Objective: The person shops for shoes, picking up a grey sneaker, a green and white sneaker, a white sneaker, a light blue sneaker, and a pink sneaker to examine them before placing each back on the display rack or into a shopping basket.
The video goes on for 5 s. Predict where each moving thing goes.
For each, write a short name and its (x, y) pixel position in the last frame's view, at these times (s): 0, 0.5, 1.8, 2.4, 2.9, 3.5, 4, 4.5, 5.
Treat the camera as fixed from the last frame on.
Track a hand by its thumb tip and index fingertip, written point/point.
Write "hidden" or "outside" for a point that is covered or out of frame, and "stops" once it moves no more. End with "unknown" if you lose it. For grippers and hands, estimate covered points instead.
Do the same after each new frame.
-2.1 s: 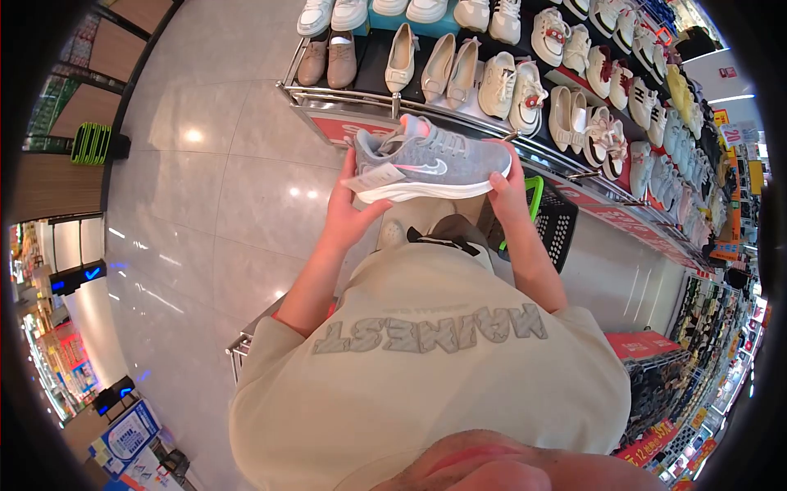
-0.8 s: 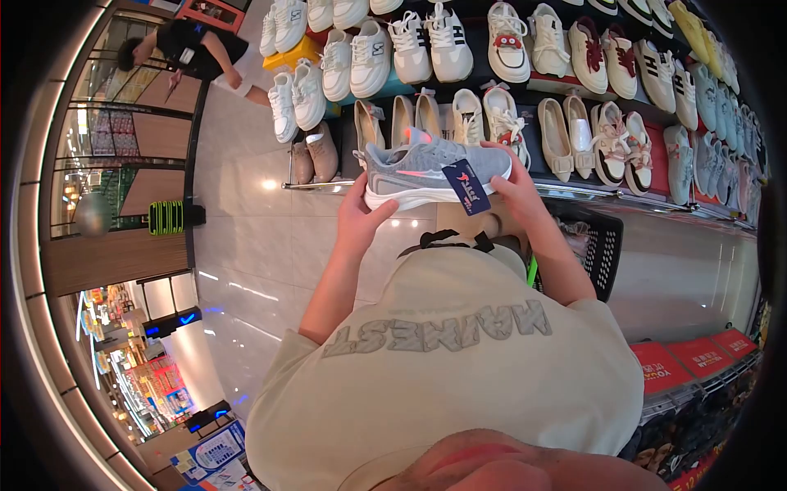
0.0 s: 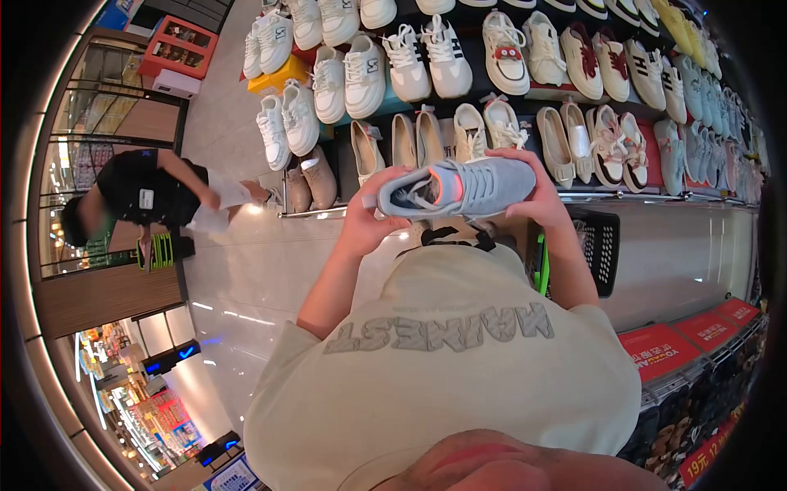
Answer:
grey sneaker with pink accents: (455, 189) (380, 173) (375, 157) (365, 166) (337, 167) (324, 161) (349, 146) (353, 147) (352, 156)
left hand: (413, 226)/(402, 171) (329, 190)/(319, 161) (358, 196)/(370, 173) (330, 167)/(344, 171) (314, 154)/(336, 160) (326, 165)/(303, 155) (353, 162)/(327, 141) (359, 164)/(331, 147) (373, 200)/(374, 192)
right hand: (507, 218)/(502, 154) (408, 197)/(401, 140) (342, 146)/(359, 101) (350, 177)/(362, 143) (345, 206)/(339, 184) (347, 196)/(337, 179) (399, 187)/(400, 174) (399, 190)/(401, 180) (449, 187)/(453, 187)

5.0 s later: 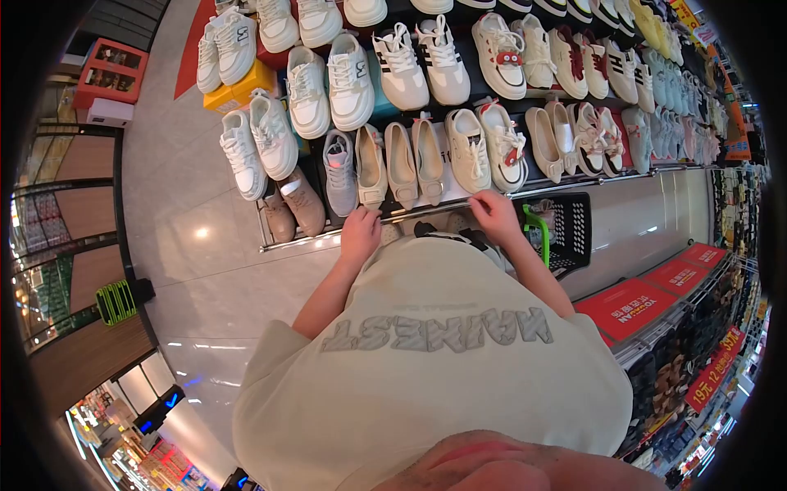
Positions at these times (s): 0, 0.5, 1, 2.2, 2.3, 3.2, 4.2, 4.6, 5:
left hand: (379, 222)/(378, 213) (357, 229)/(348, 228) (364, 228)/(351, 228) (364, 225)/(352, 228) (364, 225)/(352, 229) (364, 227)/(352, 231) (360, 229)/(352, 232) (401, 234)/(380, 234) (470, 228)/(456, 218)
right hand: (471, 203)/(474, 201) (519, 208)/(529, 190) (513, 200)/(521, 197) (512, 197)/(520, 196) (512, 197)/(521, 196) (512, 197)/(521, 196) (512, 196)/(521, 195) (522, 197)/(526, 194) (542, 268)/(550, 262)

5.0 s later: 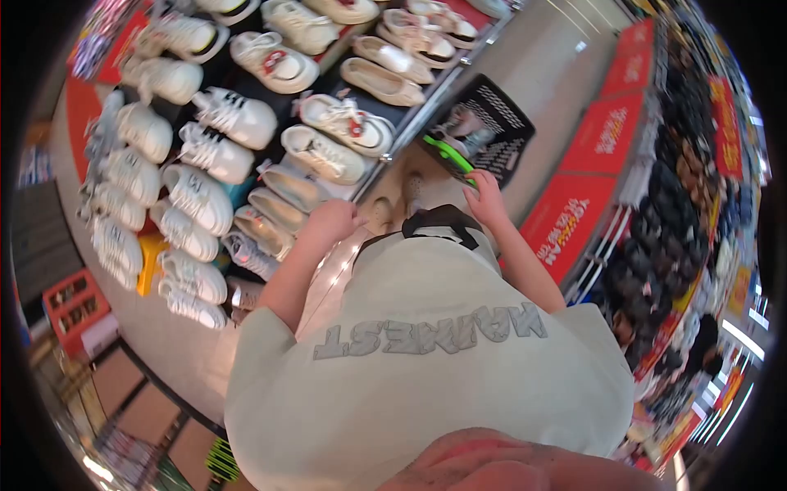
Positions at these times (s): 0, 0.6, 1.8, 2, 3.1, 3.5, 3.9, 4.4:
black shopping basket with green handle: (480, 130) (507, 146) (513, 126) (515, 123) (509, 104) (499, 100) (484, 97) (477, 97)
left hand: (365, 221)/(350, 222) (496, 178)/(474, 163) (486, 167)/(479, 158) (488, 167)/(479, 158) (459, 137)/(467, 147) (458, 141)/(466, 150) stops
right hand: (465, 191)/(469, 179) (536, 270)/(539, 266) (579, 153)/(579, 154) (567, 138)/(568, 142) (528, 119)/(530, 118) (512, 134)/(514, 133) (492, 130)/(489, 127) (489, 129)/(488, 130)

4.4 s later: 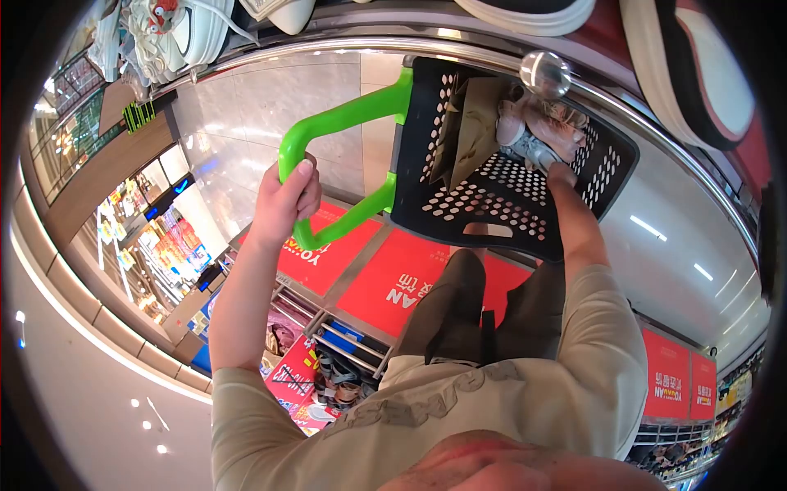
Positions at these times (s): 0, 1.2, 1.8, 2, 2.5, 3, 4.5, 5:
black shopping basket with green handle: (504, 160) (533, 186) (600, 237) (618, 242) (677, 287) (728, 315) stops
light blue sneaker: (536, 151) (565, 293) (539, 370) (538, 374) (570, 367) (575, 368) hidden hidden
left hand: (307, 163)/(311, 177) (368, 199)/(369, 200) (556, 369)/(546, 353) (577, 363)/(575, 334) (623, 416)/(647, 371) (594, 320)/(596, 299) unknown
right hand: (553, 174)/(553, 173) (552, 346)/(577, 340) (524, 389)/(536, 389) (521, 397)/(535, 397) (555, 397)/(563, 395) (565, 388)/(562, 388) unknown

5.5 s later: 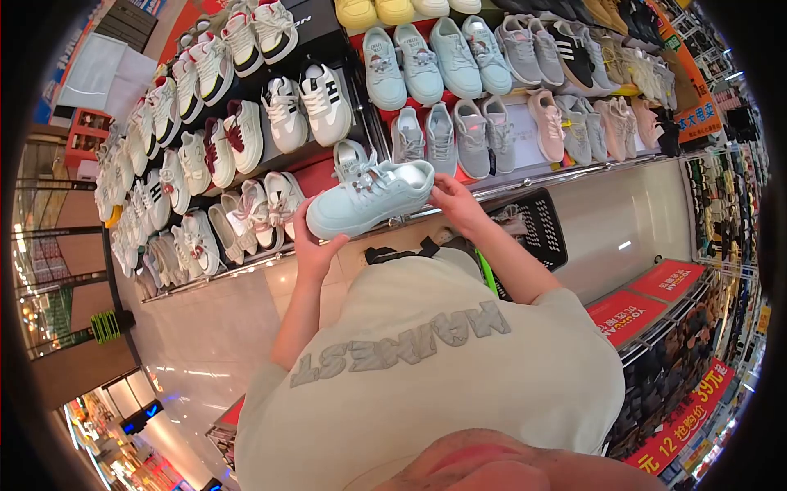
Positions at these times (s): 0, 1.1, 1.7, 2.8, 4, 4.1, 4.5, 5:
light blue sneaker: (370, 199) (321, 203) (324, 197) (334, 197) (325, 215) (324, 217) (327, 218) (325, 225)
left hand: (347, 238)/(313, 198) (305, 242)/(271, 203) (301, 240)/(264, 212) (301, 240)/(266, 214) (288, 251)/(266, 201) (287, 252)/(269, 201) (290, 254)/(275, 200) (288, 257)/(276, 201)
right hand: (434, 186)/(425, 179) (382, 188)/(377, 166) (359, 178)/(375, 157) (382, 176)/(386, 152) (385, 205)/(390, 186) (385, 210)/(389, 189) (386, 219)/(389, 201) (386, 227)/(384, 204)

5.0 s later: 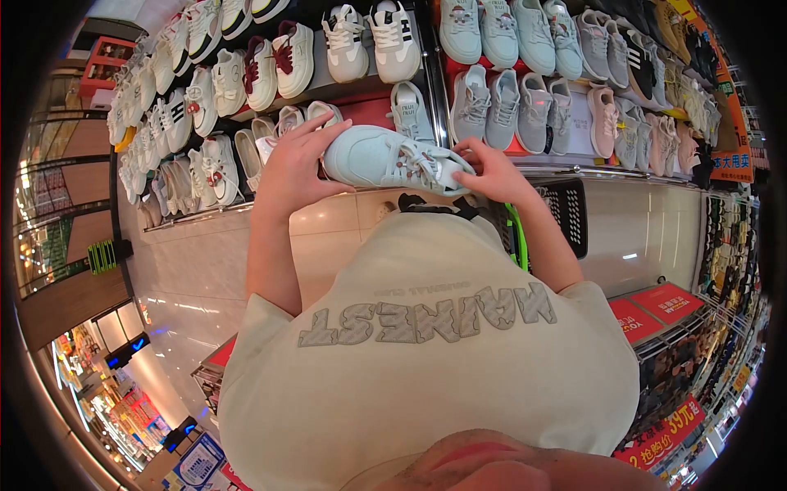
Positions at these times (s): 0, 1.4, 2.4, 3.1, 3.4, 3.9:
light blue sneaker: (395, 161) (403, 146) (395, 122) (429, 138) (434, 142) (418, 126)
left hand: (347, 190)/(349, 121) (361, 186)/(341, 130) (357, 178)/(338, 142) (412, 202)/(380, 139) (440, 222)/(397, 124) (383, 198)/(335, 146)
right hand: (457, 177)/(456, 154) (477, 139)/(470, 116) (475, 119)/(480, 85) (493, 110)/(463, 107) (467, 97)/(424, 95) (501, 102)/(473, 90)

